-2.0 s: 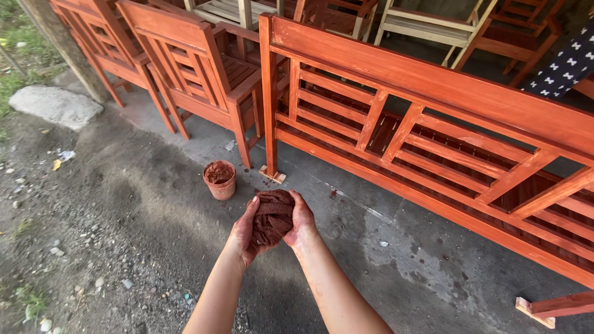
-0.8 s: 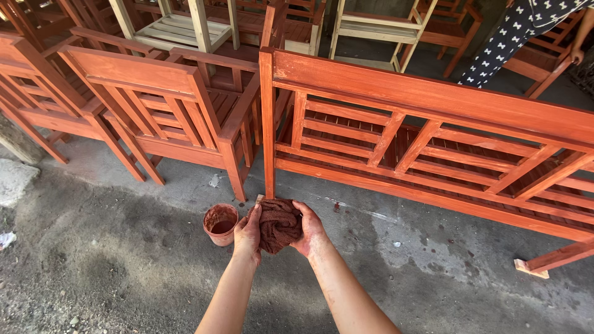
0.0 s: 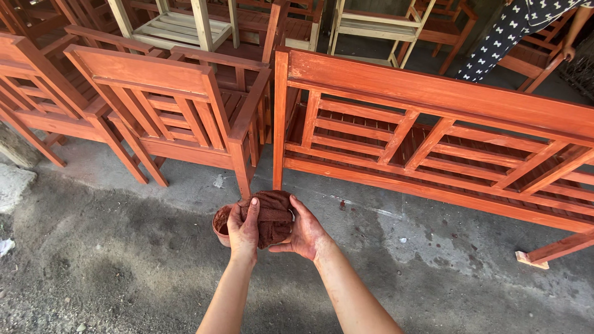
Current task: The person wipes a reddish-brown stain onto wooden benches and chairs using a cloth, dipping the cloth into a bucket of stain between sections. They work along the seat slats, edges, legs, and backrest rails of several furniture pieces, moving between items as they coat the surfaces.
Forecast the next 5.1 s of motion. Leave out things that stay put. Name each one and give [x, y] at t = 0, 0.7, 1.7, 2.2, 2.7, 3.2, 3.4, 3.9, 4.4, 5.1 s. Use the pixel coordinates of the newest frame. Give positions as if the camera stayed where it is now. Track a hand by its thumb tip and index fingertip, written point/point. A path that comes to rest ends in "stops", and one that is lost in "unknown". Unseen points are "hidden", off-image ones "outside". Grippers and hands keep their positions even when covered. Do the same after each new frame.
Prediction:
reddish-brown stain-soaked cloth: [272, 218] [236, 238] [246, 247] [263, 246] [262, 253] hidden hidden hidden hidden hidden
small plastic stain bucket: [224, 225] [224, 225] [224, 225] [240, 232] [263, 227] [330, 258] [367, 280] outside outside outside
left hand: [253, 199]/[254, 199] [211, 227]/[220, 228] [230, 258]/[206, 266] [241, 269]/[232, 267] [255, 259]/[254, 246] [306, 263]/[307, 255] [335, 279]/[342, 269] [429, 321]/[436, 315] outside outside
right hand: [295, 195]/[277, 203] [247, 215]/[248, 222] [253, 234]/[259, 243] [270, 233]/[273, 240] [254, 264]/[252, 255] [307, 268]/[306, 257] [333, 297]/[334, 287] [391, 329]/[395, 325] outside outside

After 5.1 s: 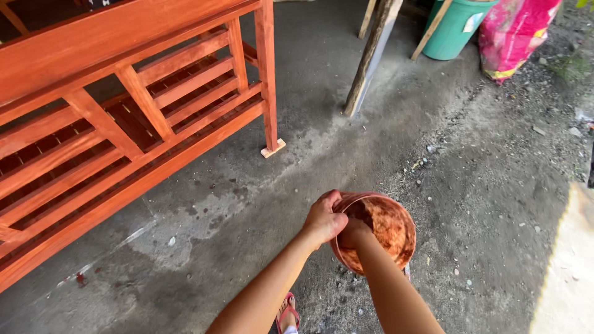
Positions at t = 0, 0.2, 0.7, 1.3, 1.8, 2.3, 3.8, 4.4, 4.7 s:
small plastic stain bucket: [373, 233] [372, 204] [372, 160] [380, 103] [371, 69] [334, 34] outside outside [143, 7]
left hand: [340, 219]/[342, 208] [342, 198]/[346, 189] [346, 163]/[344, 158] [357, 116]/[351, 111] [348, 88]/[343, 85] [320, 50]/[311, 48] [213, 4]/[203, 6] [164, 4]/[153, 10] [148, 25]/[139, 35]
right hand: [327, 230]/[327, 229] [328, 212]/[327, 213] [330, 172]/[327, 178] [339, 139]/[335, 139] [331, 117]/[323, 118] [308, 95]/[301, 97] [200, 19]/[207, 12] [145, 27]/[141, 30] [136, 55]/[128, 52]

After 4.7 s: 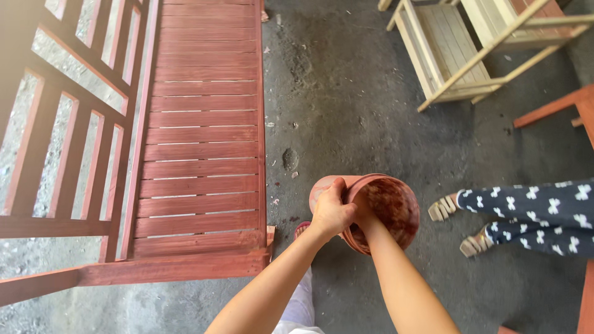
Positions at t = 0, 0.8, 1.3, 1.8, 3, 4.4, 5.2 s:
reddish-brown stain-soaked cloth: hidden [335, 165] [335, 166] [336, 177] [328, 177] stops
small plastic stain bucket: [371, 212] [332, 158] [325, 162] stops
left hand: [349, 206]/[347, 188] [317, 181]/[307, 178] [315, 183]/[308, 180] [320, 194]/[317, 168] [327, 185]/[317, 173] [316, 164]/[317, 175] [319, 165]/[318, 169]
right hand: [341, 176]/[367, 176] [326, 170]/[334, 158] [335, 173]/[336, 163] [342, 180]/[339, 167] [328, 156]/[318, 168] [324, 160]/[328, 162] [325, 157]/[327, 158]

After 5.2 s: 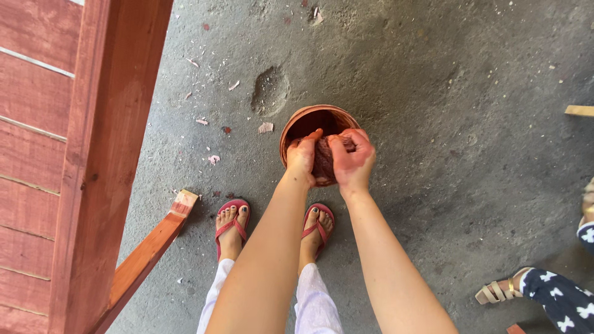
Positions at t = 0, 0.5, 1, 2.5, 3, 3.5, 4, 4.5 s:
left hand: [318, 127]/[316, 129] [325, 139]/[321, 132] [311, 125]/[320, 135] [320, 137]/[321, 133] [307, 130]/[324, 139] [324, 144]/[338, 144] [318, 134]/[336, 143] [328, 157]/[313, 121]
right hand: [331, 132]/[336, 133] [342, 125]/[328, 130] [328, 137]/[341, 144] [343, 130]/[341, 132] [329, 143]/[343, 151] [333, 153]/[347, 159] [333, 152]/[343, 147] [344, 142]/[337, 149]

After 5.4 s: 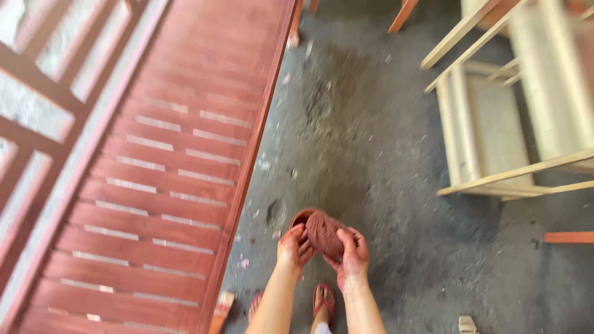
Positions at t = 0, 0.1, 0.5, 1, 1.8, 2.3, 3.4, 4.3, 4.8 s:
reddish-brown stain-soaked cloth: [325, 234] [326, 228] [348, 193] [342, 160] [373, 104] [400, 42] outside outside outside
left hand: [298, 228]/[303, 223] [306, 218]/[315, 214] [332, 168]/[335, 176] [336, 115]/[330, 124] [344, 59]/[341, 67] [407, 11]/[402, 21] outside outside outside
right hand: [343, 232]/[346, 229] [341, 225]/[344, 220] [362, 193]/[372, 181] [352, 167]/[343, 167] [401, 113]/[395, 114] [415, 46]/[402, 63] outside outside outside

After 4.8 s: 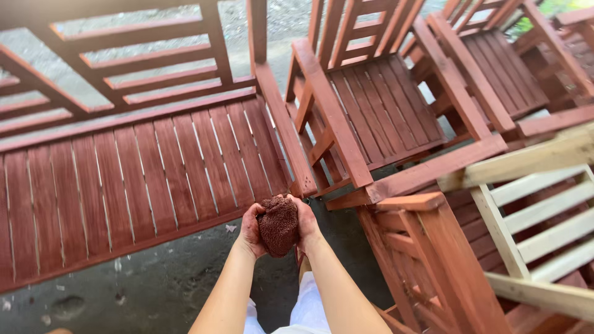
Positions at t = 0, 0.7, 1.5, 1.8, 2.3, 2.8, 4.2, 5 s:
reddish-brown stain-soaked cloth: [278, 225] [304, 203] [300, 198] [303, 202] [296, 199] [294, 218] [281, 220] [326, 187]
left hand: [264, 205]/[284, 204] [303, 199]/[290, 194] [309, 208]/[292, 197] [309, 209]/[295, 201] [303, 206]/[288, 199] [296, 235]/[288, 217] [279, 227]/[283, 208] [313, 196]/[305, 196]
right hand: [291, 193]/[277, 196] [346, 174]/[342, 175] [351, 173]/[346, 174] [351, 176]/[345, 176] [344, 178]/[339, 179] [344, 187]/[339, 187] [347, 181]/[342, 182] [338, 178]/[339, 160]

